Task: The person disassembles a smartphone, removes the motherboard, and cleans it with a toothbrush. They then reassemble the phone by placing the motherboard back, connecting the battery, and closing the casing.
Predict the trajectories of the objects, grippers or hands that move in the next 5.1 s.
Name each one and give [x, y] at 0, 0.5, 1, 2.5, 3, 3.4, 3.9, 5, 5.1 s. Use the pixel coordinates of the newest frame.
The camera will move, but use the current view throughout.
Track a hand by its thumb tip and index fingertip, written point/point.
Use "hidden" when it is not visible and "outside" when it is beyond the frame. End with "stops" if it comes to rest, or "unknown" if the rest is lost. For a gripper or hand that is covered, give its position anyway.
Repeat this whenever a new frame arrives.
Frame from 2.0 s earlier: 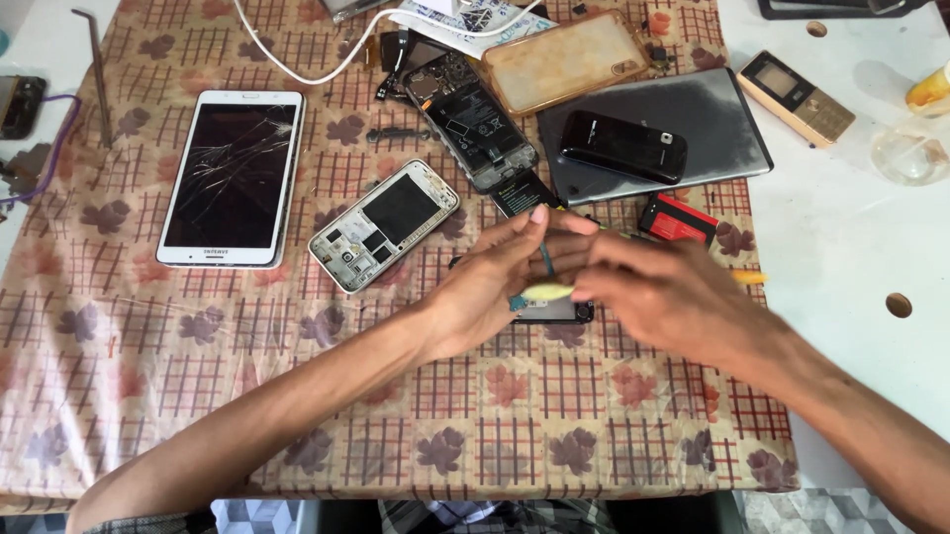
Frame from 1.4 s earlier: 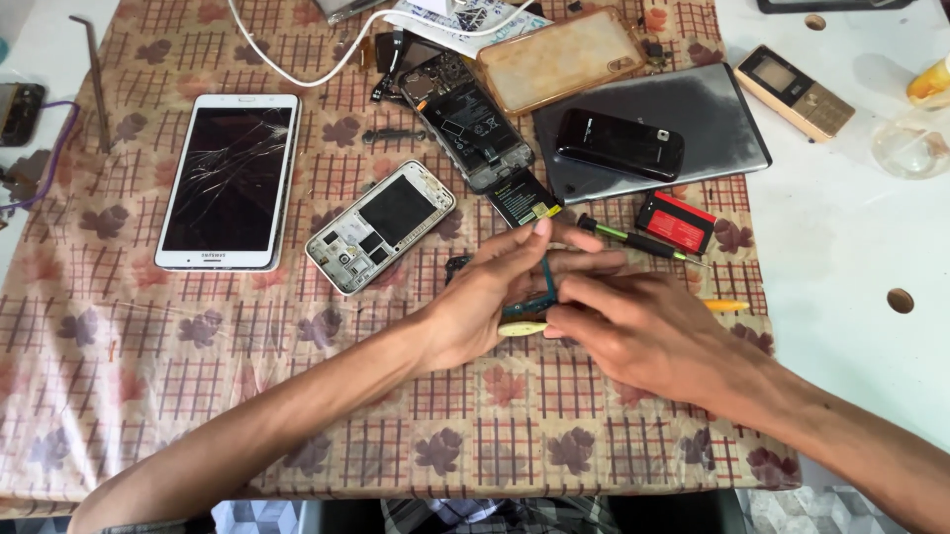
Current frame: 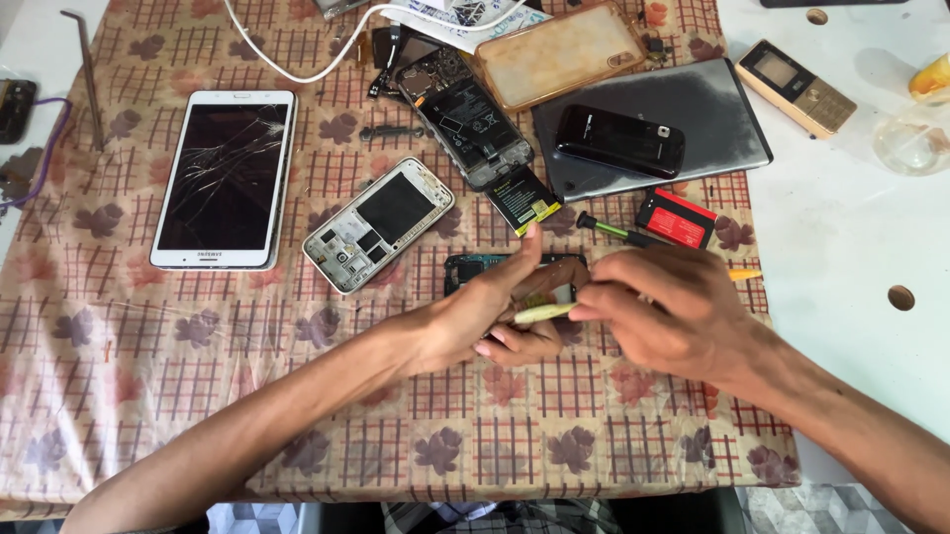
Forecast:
yellow toothbrush: [635, 295] [646, 272] [634, 240] [627, 269] [692, 258] [695, 273] [706, 278] stops
blue-green phone motherboard: [520, 304] [510, 287] [500, 270] [513, 214] [496, 219] [559, 219] [532, 246] [550, 265] [550, 264]
left hand: [532, 227]/[559, 324] [539, 243]/[575, 336] [526, 212]/[523, 242] [474, 168]/[508, 176] [473, 158]/[503, 167] [506, 187]/[528, 187] [517, 216]/[539, 221] [519, 276]/[523, 260] [519, 277]/[523, 261]
right hand: [572, 306]/[592, 301] [587, 275]/[603, 281] [622, 241]/[594, 233] [597, 268]/[596, 265] [656, 263]/[665, 258] [627, 260]/[616, 213] [582, 305]/[567, 243] [598, 316]/[578, 280] [597, 322]/[579, 283]

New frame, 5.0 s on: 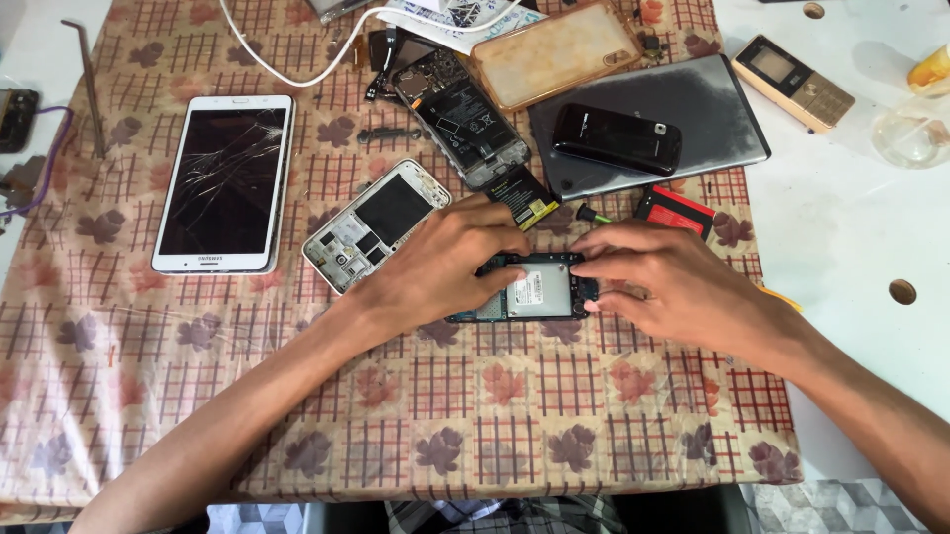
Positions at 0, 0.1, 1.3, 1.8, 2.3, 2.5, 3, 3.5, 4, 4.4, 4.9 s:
left hand: [515, 275]/[519, 258] [515, 275]/[518, 259] [487, 330]/[514, 271] [483, 324]/[504, 252] [502, 317]/[504, 251] [510, 321]/[510, 260] [463, 316]/[477, 258] [473, 318]/[481, 273] [477, 321]/[503, 279] [487, 316]/[500, 281] [496, 322]/[508, 274]
right hand: [596, 313]/[575, 277] [595, 319]/[576, 280] [583, 324]/[579, 281] [580, 317]/[580, 277] [579, 323]/[572, 271] [579, 321]/[569, 267] stops

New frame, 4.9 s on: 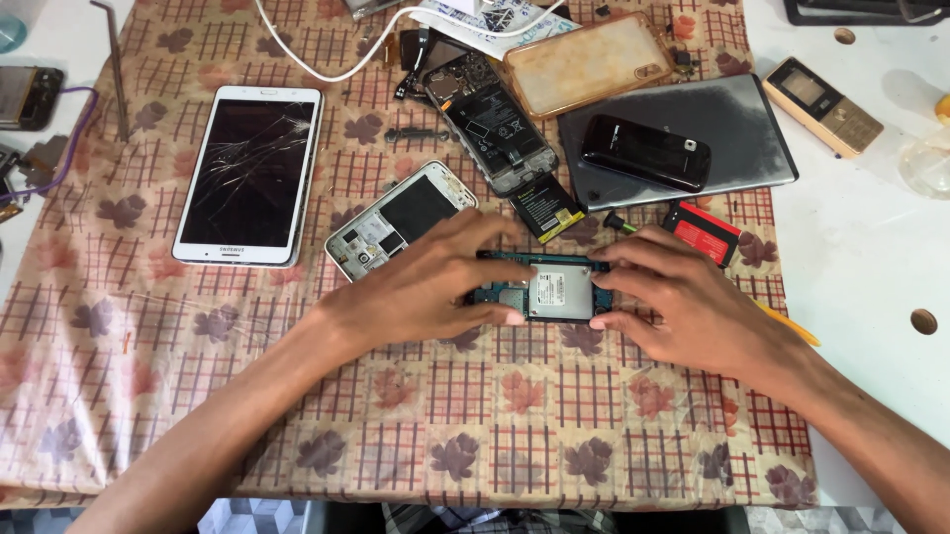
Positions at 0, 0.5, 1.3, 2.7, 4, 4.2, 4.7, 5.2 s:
black and white phone back casing: [401, 227] [401, 227] [454, 249] [540, 351] [573, 284] [573, 287] [566, 285] [571, 276]
left hand: [516, 330]/[531, 282] [443, 245]/[427, 176] [462, 243]/[477, 195] [538, 298]/[556, 313] [476, 241]/[517, 231] [499, 262]/[510, 248] [469, 229]/[488, 222] [475, 235]/[492, 233]
right hand: [601, 327]/[601, 285] [597, 329]/[600, 287] [598, 330]/[601, 289] [566, 362]/[567, 298] [614, 324]/[588, 259] [603, 337]/[579, 262] [625, 315]/[588, 278] [631, 333]/[591, 265]

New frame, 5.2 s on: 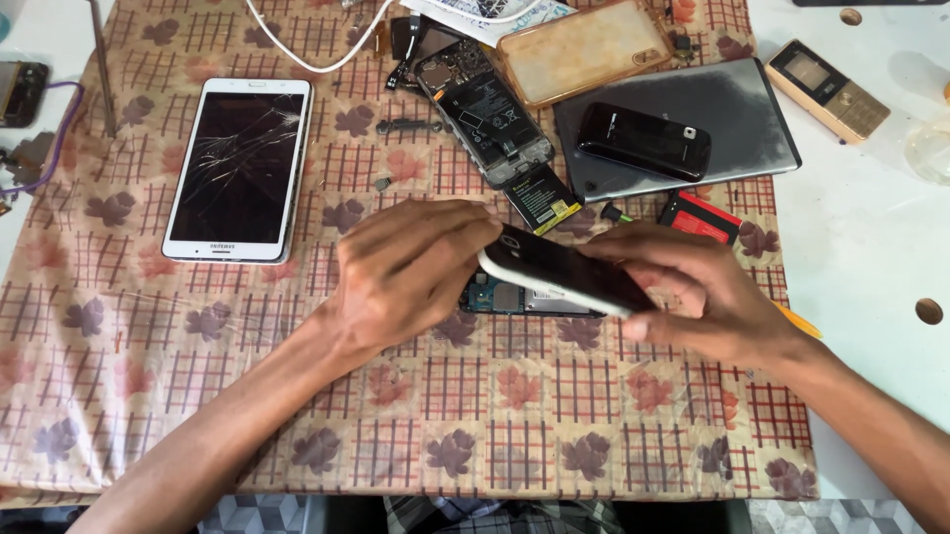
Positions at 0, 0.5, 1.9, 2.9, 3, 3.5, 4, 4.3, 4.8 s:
black and white phone back casing: [568, 273] [538, 213] [570, 259] [558, 250] [562, 246] [559, 237] [549, 240] [558, 276] [577, 293]
left hand: [471, 232]/[488, 229] [451, 207]/[449, 214] [500, 232]/[495, 250] [469, 196]/[481, 216] [470, 201]/[478, 222] [469, 201]/[489, 170] [492, 233]/[503, 186] [511, 265]/[530, 214] [520, 282]/[541, 241]
right hand: [630, 330]/[590, 261] [624, 280]/[610, 227] [660, 254]/[634, 248] [625, 316]/[602, 266] [631, 299]/[615, 273] [614, 286]/[612, 281] [634, 290]/[602, 281] [603, 291]/[603, 253] [607, 303]/[627, 299]

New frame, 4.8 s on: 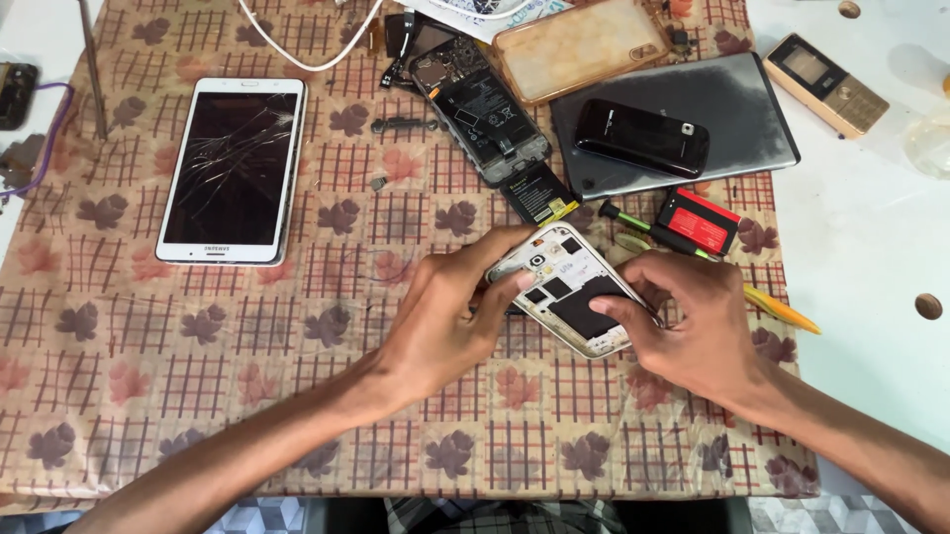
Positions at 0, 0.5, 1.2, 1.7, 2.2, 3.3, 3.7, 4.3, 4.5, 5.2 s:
yellow toothbrush: [724, 283] [724, 283] [716, 274] [597, 295] [594, 262] [675, 238] [711, 283] hidden hidden hidden
black and white phone back casing: [574, 289] [578, 265] [483, 220] [461, 219] [518, 266] [473, 231] [416, 219] [406, 212] [420, 210] [443, 232]
black battery with yellow stripe: [540, 196] [540, 196] [540, 196] [540, 196] [540, 196] [540, 196] [540, 196] [525, 200] [525, 200] [525, 211]
left hand: [517, 278]/[538, 237] [553, 301]/[569, 255] [482, 231]/[489, 182] [407, 183]/[504, 190] [474, 210]/[570, 243] [419, 179]/[527, 212] [404, 210]/[478, 137] [412, 169]/[464, 138] [427, 162]/[466, 138] [474, 207]/[462, 180]
right hand: [604, 299]/[624, 295] [593, 303]/[592, 275] [710, 278]/[703, 262] [612, 300]/[563, 294] [574, 270]/[580, 270] [690, 233]/[666, 222] [703, 288]/[704, 261] [542, 244]/[561, 187] [538, 236]/[548, 173] [534, 240]/[530, 174]

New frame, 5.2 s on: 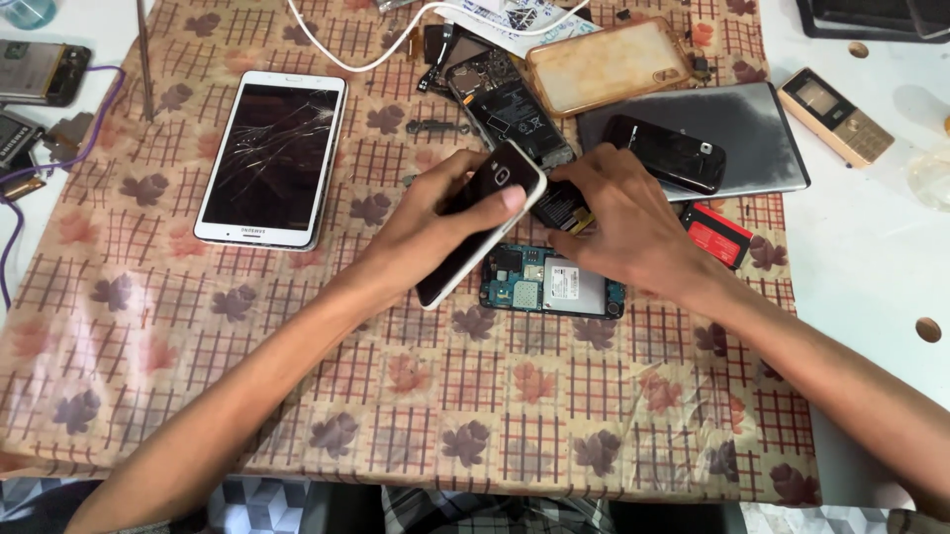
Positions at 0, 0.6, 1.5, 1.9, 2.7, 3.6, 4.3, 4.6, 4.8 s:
black and white phone back casing: [479, 224] [440, 229] [431, 223] [431, 223] [431, 223] [431, 223] [435, 224] [435, 228] [450, 217]
black battery with yellow stripe: [564, 208] [574, 210] [594, 284] [587, 284] stops
left hand: [514, 201]/[496, 177] [477, 248]/[459, 167] [519, 316]/[538, 254] [520, 318]/[538, 259] [503, 279]/[549, 257] [508, 296]/[530, 263] [478, 258]/[474, 169] [462, 247]/[467, 150] [471, 236]/[483, 140]
right hand: [561, 240]/[561, 177] [574, 248]/[561, 177] [597, 323]/[582, 267] [586, 326]/[577, 282] [615, 304]/[584, 274] [611, 304]/[592, 281] [586, 328]/[584, 294] stops

